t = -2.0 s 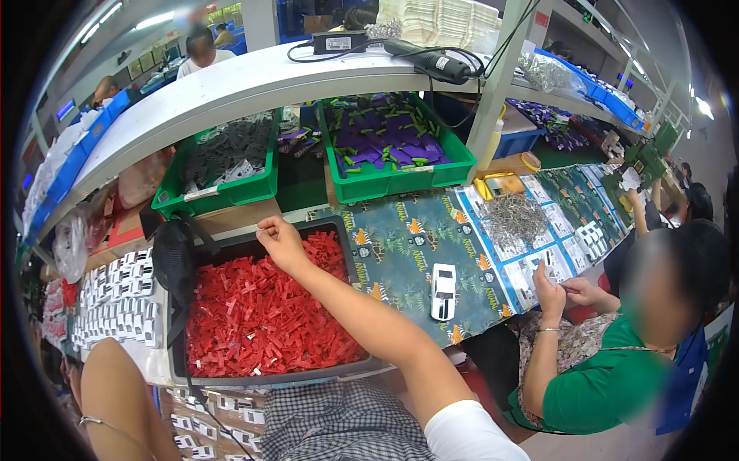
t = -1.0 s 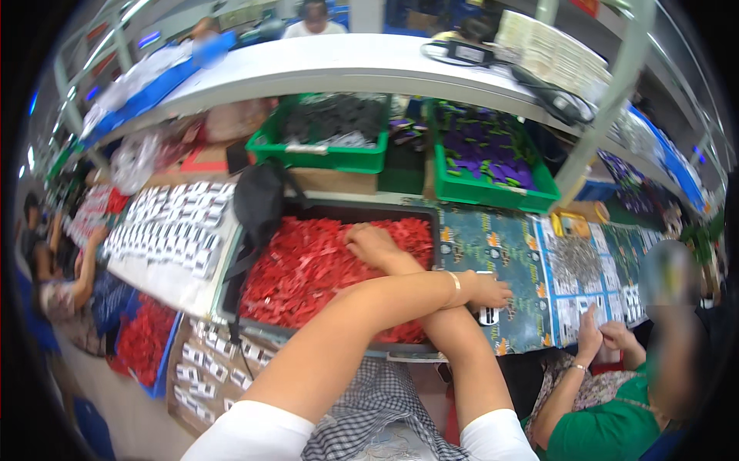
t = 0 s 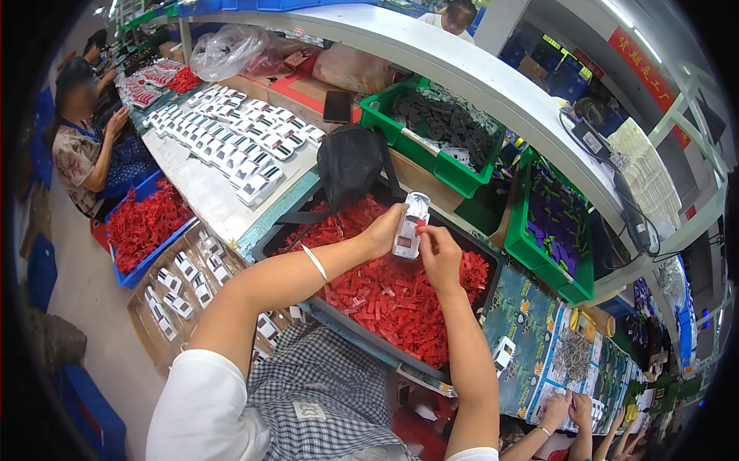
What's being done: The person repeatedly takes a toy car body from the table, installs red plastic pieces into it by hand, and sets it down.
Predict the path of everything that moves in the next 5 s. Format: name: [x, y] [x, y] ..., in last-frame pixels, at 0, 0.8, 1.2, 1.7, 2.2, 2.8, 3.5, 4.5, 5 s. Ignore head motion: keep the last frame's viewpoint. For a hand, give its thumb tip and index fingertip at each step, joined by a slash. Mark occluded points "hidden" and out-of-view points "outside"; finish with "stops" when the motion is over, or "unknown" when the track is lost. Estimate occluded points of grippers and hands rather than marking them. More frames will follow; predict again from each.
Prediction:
white toy car body: [410, 226] [416, 231] [418, 239] [419, 239] [415, 239] [416, 245] [419, 230] [265, 184] [253, 163]
small red plastic piece: [420, 227] [425, 234] [430, 238] [429, 238] [425, 230] hidden hidden hidden hidden
left hand: [406, 204]/[421, 214] [416, 215]/[428, 216] [420, 217]/[433, 223] [422, 220]/[432, 223] [423, 229]/[430, 227] [423, 235]/[428, 230] [423, 222]/[423, 217] [286, 198]/[286, 177] [273, 170]/[271, 153]
right hand: [426, 234]/[425, 230] [419, 251]/[415, 244] [426, 239]/[430, 235] [428, 237]/[431, 234] [426, 234]/[439, 220] [427, 234]/[437, 218] [435, 226]/[445, 210] [434, 234]/[437, 223] [414, 255]/[417, 241]

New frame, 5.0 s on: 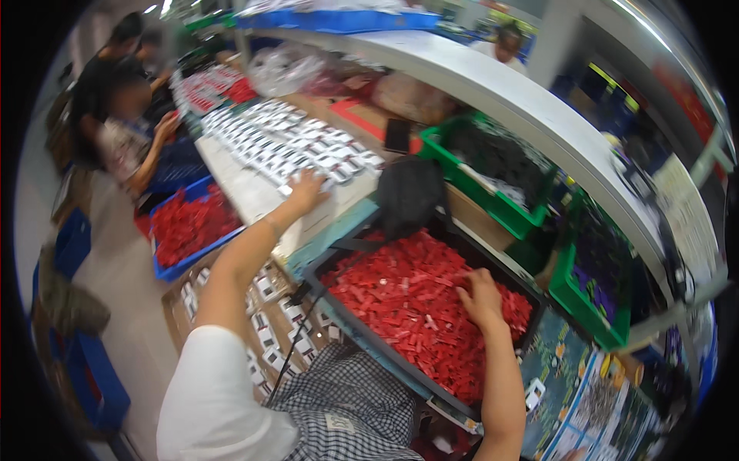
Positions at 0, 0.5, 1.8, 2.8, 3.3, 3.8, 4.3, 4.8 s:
white toy car body: [533, 394] [533, 394] [457, 246] [471, 267] [468, 265] stops
left hand: [325, 192]/[324, 174] [526, 373]/[560, 371] [454, 219]/[472, 242] [470, 244]/[477, 255] [468, 245]/[476, 253] [471, 249]/[481, 255] [475, 261]/[481, 255] [467, 264]/[475, 257]
right hand: [459, 289]/[463, 275] [452, 285]/[453, 277] [486, 261]/[492, 258] [477, 270]/[478, 265] [474, 270]/[477, 268] [476, 271]/[480, 267] [479, 269]/[498, 253] [480, 270]/[497, 253]

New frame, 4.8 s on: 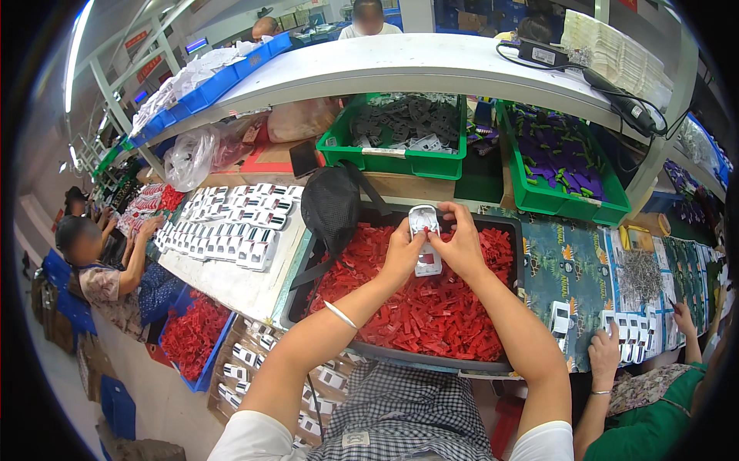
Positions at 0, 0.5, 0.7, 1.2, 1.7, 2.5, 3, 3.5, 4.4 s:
white toy car body: [425, 240] [422, 237] [421, 238] [428, 244] [429, 246] [274, 229] [273, 257] [254, 242] [265, 251]
left hand: [424, 233]/[428, 222] [420, 228]/[424, 218] [421, 226]/[425, 218] [428, 235]/[431, 229] [428, 238]/[429, 231] [288, 241]/[277, 221] [290, 265]/[280, 245] [275, 240]/[262, 222] [517, 285]/[543, 264]
right hand: [436, 232]/[442, 207] [432, 237]/[431, 229] [432, 238]/[430, 229] [435, 232]/[442, 211] [434, 234]/[439, 222] [438, 220]/[441, 204] [442, 232]/[439, 221] [426, 264]/[427, 253] [422, 250]/[422, 242]

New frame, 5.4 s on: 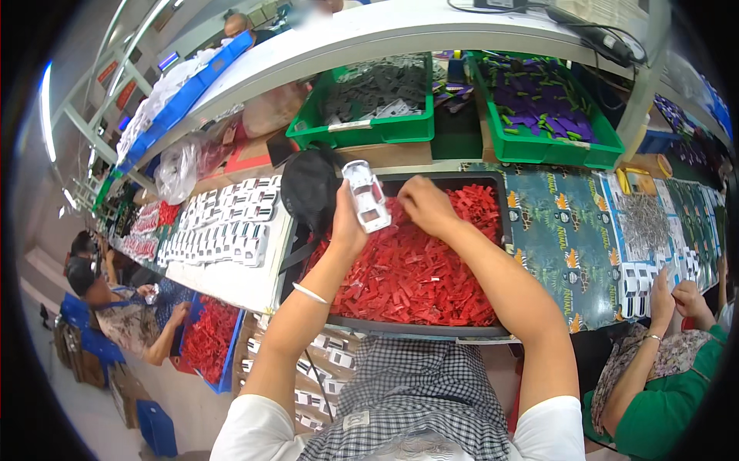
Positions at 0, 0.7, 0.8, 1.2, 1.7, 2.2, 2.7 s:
white toy car body: [366, 196] [388, 204] [388, 204] [394, 205] [392, 204] [398, 205] [399, 208]
small red plastic piece: hidden [392, 214] [394, 215] [396, 210] [392, 217] [394, 206] [400, 199]
left hand: [343, 180]/[372, 178] [371, 186]/[390, 188] [372, 186]/[393, 187] [381, 188]/[397, 192] [375, 188]/[393, 189] [380, 187]/[399, 187] [396, 193]/[404, 194]
right hand: [404, 201]/[404, 197] [396, 217]/[387, 197] [399, 213]/[390, 197] [403, 216]/[399, 211] [399, 219]/[398, 213] [402, 206]/[402, 200] [403, 204]/[405, 182]

